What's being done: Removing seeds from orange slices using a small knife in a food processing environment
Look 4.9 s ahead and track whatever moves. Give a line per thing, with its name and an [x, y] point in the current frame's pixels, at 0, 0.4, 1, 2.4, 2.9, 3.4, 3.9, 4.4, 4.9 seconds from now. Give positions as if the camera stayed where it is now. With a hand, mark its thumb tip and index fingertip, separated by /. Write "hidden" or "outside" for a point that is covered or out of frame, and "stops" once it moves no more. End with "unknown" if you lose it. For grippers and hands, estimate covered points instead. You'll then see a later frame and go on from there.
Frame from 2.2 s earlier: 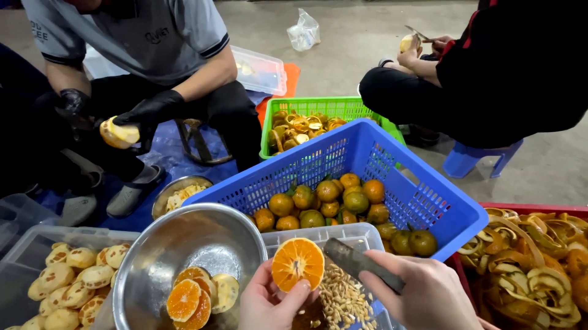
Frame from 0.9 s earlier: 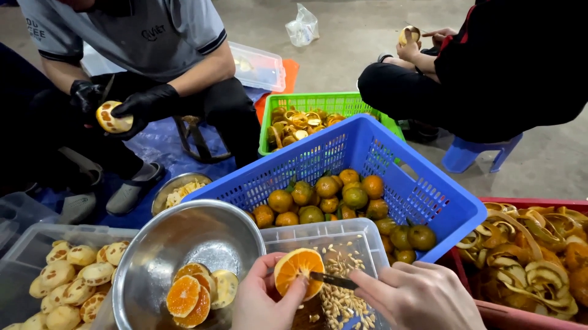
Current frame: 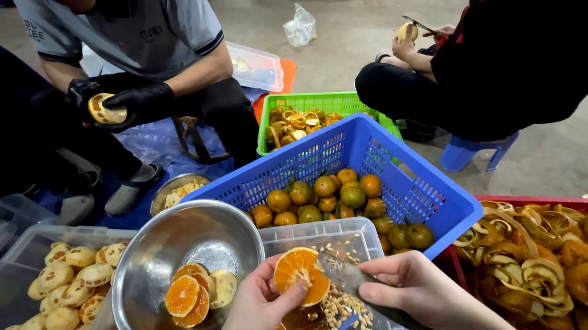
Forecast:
dark-bladed knife with reddish handle: [356, 280] [347, 266] [321, 296] [357, 259] [350, 271] [344, 277] [347, 274] [345, 277] [348, 271]
peeled orange slice: [300, 276] [219, 258] [202, 260] stops
peeled orange slice: hidden outside outside [309, 282] [300, 270] stops
left hand: [307, 286]/[299, 259] [219, 259]/[214, 246] [239, 284]/[249, 274] [316, 297]/[307, 264] [298, 268]/[290, 259] [300, 269]/[292, 264] [305, 269]/[295, 266] [304, 269]/[293, 269] [302, 271]/[291, 268]
right hand: [358, 290]/[340, 284] [364, 274]/[363, 270] [338, 308]/[334, 295] [362, 272]/[363, 260] [362, 278]/[361, 263] [357, 280]/[356, 269] stops

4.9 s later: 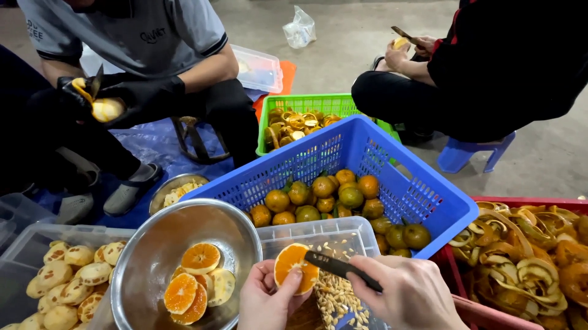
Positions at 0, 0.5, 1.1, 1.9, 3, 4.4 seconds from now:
left hand: [298, 269]/[287, 267] [299, 269]/[288, 266] [299, 269]/[287, 268] [295, 266]/[295, 253] [297, 268]/[286, 252] [296, 272]/[295, 258]

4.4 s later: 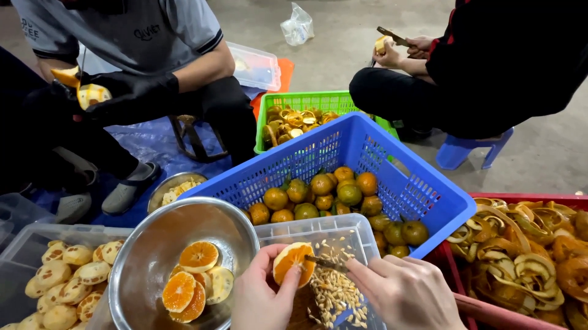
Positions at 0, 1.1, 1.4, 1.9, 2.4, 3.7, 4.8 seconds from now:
dark-bladed knife with reddish handle: [336, 266] [330, 283] [346, 255] [347, 265] [338, 277] [357, 265] [360, 263]
peeled orange slice: [294, 265] [296, 263] [301, 264] [301, 261] [300, 251] [305, 256] [308, 252]
left hand: [295, 269]/[294, 256] [306, 267]/[290, 263] [302, 269]/[293, 247] [293, 261]/[291, 249] [293, 255]/[288, 239] [306, 264]/[292, 253] [297, 255]/[292, 248]
right hand: [356, 273]/[357, 272] [331, 283]/[320, 289] [353, 263]/[351, 254] [358, 266]/[355, 262] [353, 276]/[359, 279] [369, 270]/[367, 269] [368, 269]/[364, 263]

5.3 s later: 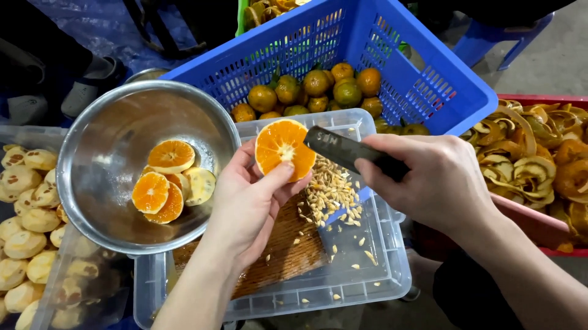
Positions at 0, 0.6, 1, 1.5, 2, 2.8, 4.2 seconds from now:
dark-bladed knife with reddish handle: [355, 154] [350, 164] [348, 162] [351, 158] [349, 163] [337, 177] [342, 179]
peeled orange slice: [285, 150] [282, 157] [294, 157] stops
right hand: [367, 161]/[366, 156] [362, 173]/[361, 156] [359, 170]/[360, 155] [364, 166]/[363, 150] [364, 169]/[362, 156] [338, 177]/[332, 176] [337, 177]/[326, 181]

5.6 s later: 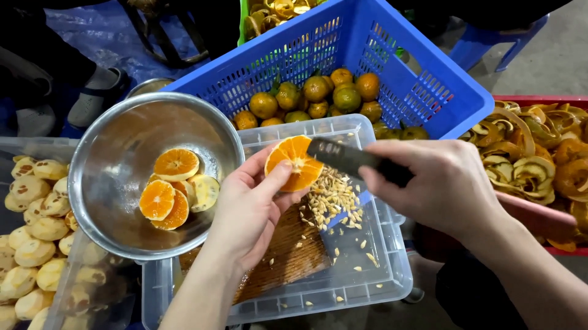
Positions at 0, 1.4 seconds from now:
dark-bladed knife with reddish handle: [356, 160] [354, 173]
peeled orange slice: [294, 163] [299, 149]
left hand: [289, 168]/[289, 145] [289, 170]/[271, 138]
right hand: [368, 169]/[364, 161] [351, 174]/[354, 161]

